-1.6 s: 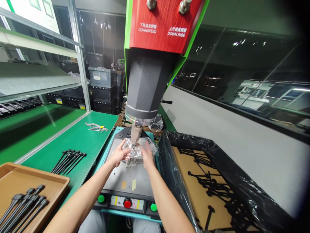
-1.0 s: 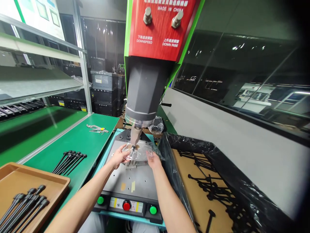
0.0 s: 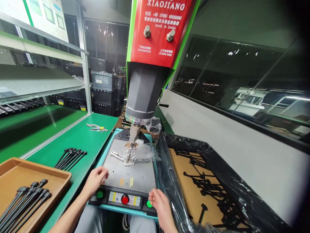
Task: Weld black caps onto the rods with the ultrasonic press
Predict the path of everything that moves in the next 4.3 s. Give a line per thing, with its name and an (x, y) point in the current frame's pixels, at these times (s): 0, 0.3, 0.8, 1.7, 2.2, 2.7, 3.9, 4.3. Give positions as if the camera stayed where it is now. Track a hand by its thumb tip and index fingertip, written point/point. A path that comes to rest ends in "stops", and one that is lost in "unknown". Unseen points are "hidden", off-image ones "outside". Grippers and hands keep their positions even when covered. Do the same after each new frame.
clear plastic film: (142, 153) (142, 153) (142, 153) (142, 153) (142, 153) (142, 147) (137, 152) (135, 154)
black rod: (128, 157) (128, 157) (128, 157) (128, 157) (128, 157) (128, 157) (128, 176) (123, 186)
left hand: (110, 170)/(108, 175) (106, 192)/(100, 199) (109, 205)/(104, 212) (109, 204)/(104, 213) (117, 171)/(116, 170) (129, 142)/(126, 144) (123, 148)/(119, 150) (116, 166)/(115, 164)
right hand: (153, 187)/(151, 191) (149, 199)/(147, 201) (147, 207)/(144, 208) (141, 190)/(138, 191) (129, 172)/(129, 163) (136, 151)/(136, 144) (131, 160)/(133, 162) (125, 170)/(126, 166)

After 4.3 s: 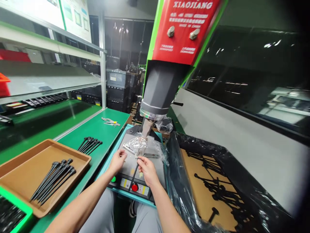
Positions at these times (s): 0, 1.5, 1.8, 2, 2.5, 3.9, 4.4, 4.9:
black rod: hidden hidden hidden hidden hidden (133, 190) (143, 166) (143, 152)
black cap: hidden hidden hidden hidden (102, 182) (131, 177) hidden hidden

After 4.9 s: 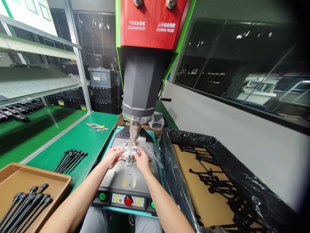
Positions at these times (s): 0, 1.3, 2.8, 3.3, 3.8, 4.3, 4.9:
black rod: (133, 160) hidden hidden hidden (131, 161) (130, 165) (130, 170)
left hand: (126, 149)/(122, 149) (126, 151)/(121, 150) (105, 201)/(100, 209) (105, 214)/(101, 223) (106, 225)/outside (106, 219)/(100, 232) (108, 218)/(105, 224)
right hand: (134, 152)/(134, 147) (138, 151)/(139, 143) (150, 205)/(150, 212) (141, 204)/(141, 210) (134, 161)/(133, 157) (135, 150)/(136, 145) (131, 158)/(130, 157)

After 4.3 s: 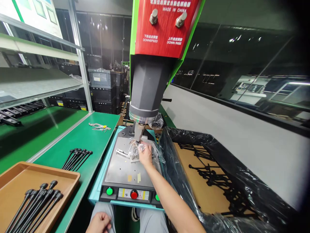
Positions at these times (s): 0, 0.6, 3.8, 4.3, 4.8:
left hand: (114, 213)/(109, 226) (117, 211)/(114, 217) unknown
right hand: (140, 147)/(140, 143) (137, 154)/(136, 154) unknown

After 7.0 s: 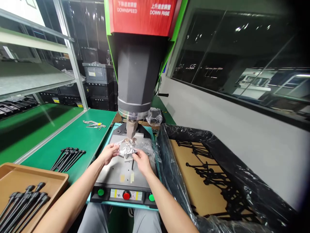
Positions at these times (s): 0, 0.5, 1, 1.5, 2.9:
clear plastic film: (136, 149) (135, 144) (132, 141) (133, 143) (138, 149)
black rod: (133, 162) (127, 152) (127, 153) (127, 153) hidden
left hand: (121, 145)/(118, 148) (120, 140)/(117, 142) (119, 137)/(117, 138) (119, 140)/(116, 142) (116, 144)/(115, 146)
right hand: (133, 154)/(133, 150) (129, 142)/(131, 139) (128, 141)/(129, 137) (131, 141)/(132, 136) (141, 171)/(140, 170)

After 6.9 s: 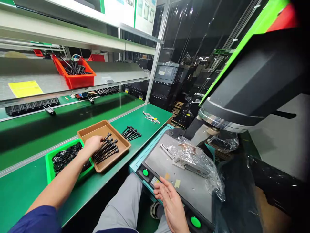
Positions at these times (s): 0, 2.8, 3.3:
black cap: hidden (133, 168) (177, 191)
left hand: (104, 143)/(103, 144) (135, 170)/(132, 168) (178, 200)/(179, 189)

